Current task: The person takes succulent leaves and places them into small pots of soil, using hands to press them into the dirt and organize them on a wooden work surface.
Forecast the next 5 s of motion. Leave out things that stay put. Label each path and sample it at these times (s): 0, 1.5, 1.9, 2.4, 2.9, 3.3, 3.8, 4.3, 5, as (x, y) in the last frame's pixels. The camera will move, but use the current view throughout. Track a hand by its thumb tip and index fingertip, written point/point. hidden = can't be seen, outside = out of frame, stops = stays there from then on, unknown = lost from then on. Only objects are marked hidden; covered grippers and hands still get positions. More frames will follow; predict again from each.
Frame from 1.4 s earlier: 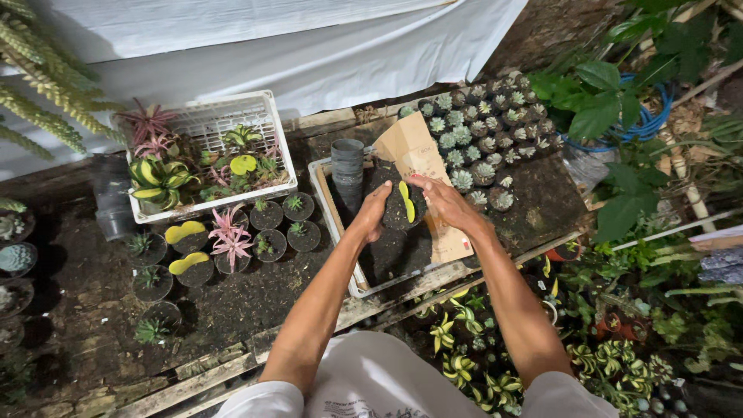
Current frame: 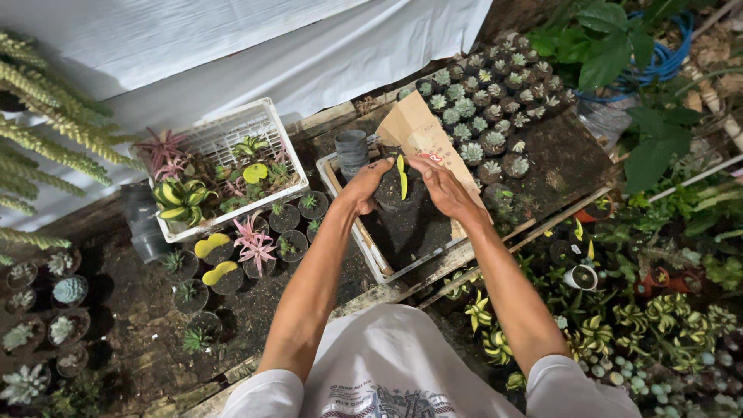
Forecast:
right hand: (427, 167)/(400, 159) (416, 195)/(396, 174) (421, 202)/(404, 181) (418, 208)/(401, 181) (416, 214)/(402, 179) (413, 218)/(402, 185) (414, 224)/(406, 190) (412, 232)/(406, 196) (412, 236)/(406, 199)

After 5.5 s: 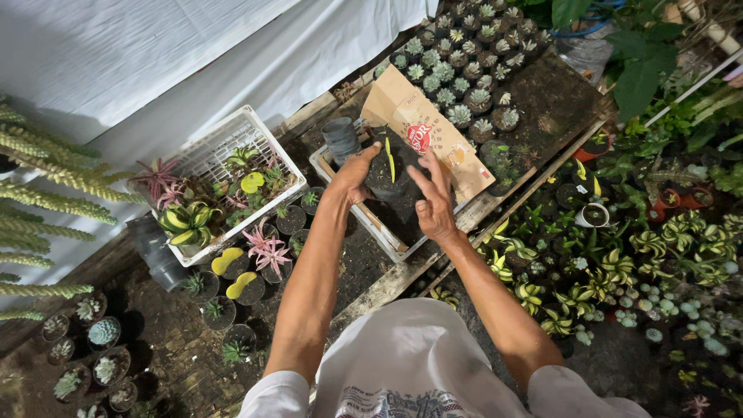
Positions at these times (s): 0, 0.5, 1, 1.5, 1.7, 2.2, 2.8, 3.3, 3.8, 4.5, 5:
small black pot of soil with a yellow-green heart-shaped leaf: (388, 172) (386, 174) (383, 181) (382, 188) (384, 190) (393, 195) (399, 194) stops
left hand: (386, 142)/(388, 154) (385, 145)/(386, 156) (384, 151)/(386, 159) (385, 153)/(389, 161) (388, 159)/(390, 167) (391, 168)/(392, 175) (400, 163)/(401, 166) (411, 162)/(413, 166) (405, 162)/(406, 168) stops
right hand: (419, 206)/(407, 169) (407, 217)/(392, 182) (412, 210)/(393, 179) (420, 208)/(405, 170) (419, 211)/(400, 178) (433, 206)/(415, 171) (436, 195)/(410, 164) (443, 196)/(418, 166) (440, 191)/(419, 163) (445, 199)/(418, 172) (438, 205)/(416, 177)

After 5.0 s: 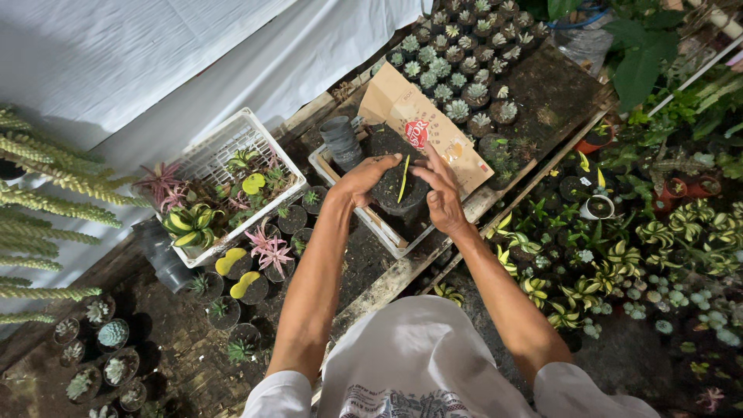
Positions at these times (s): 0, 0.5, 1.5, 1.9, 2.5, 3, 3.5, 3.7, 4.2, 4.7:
right hand: (431, 196)/(409, 170) (422, 204)/(402, 172) (413, 212)/(395, 181) (413, 215)/(395, 183) (411, 217)/(396, 184) (409, 222)/(392, 190) (409, 228)/(392, 196) (412, 226)/(396, 192) stops

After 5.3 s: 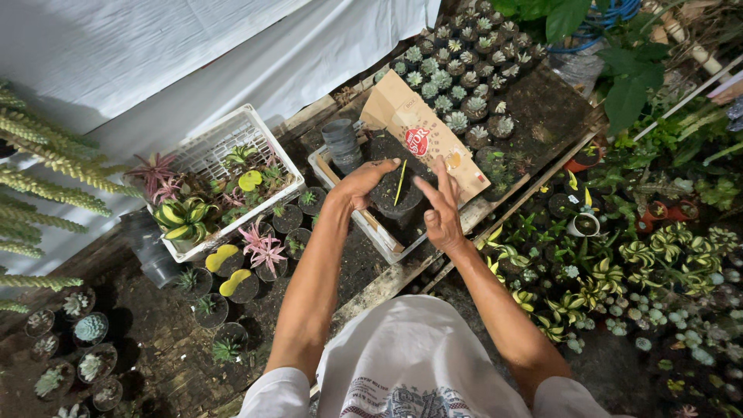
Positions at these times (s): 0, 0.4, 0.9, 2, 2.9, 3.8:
left hand: (399, 162)/(400, 168) (403, 163)/(403, 169) (396, 165)/(396, 171) (402, 162)/(401, 167) (382, 154)/(385, 164) (366, 182)/(370, 185)
right hand: (431, 215)/(414, 180) (433, 214)/(415, 180) (447, 202)/(425, 170) (445, 201)/(422, 174) (415, 208)/(405, 178) (387, 212)/(412, 177)

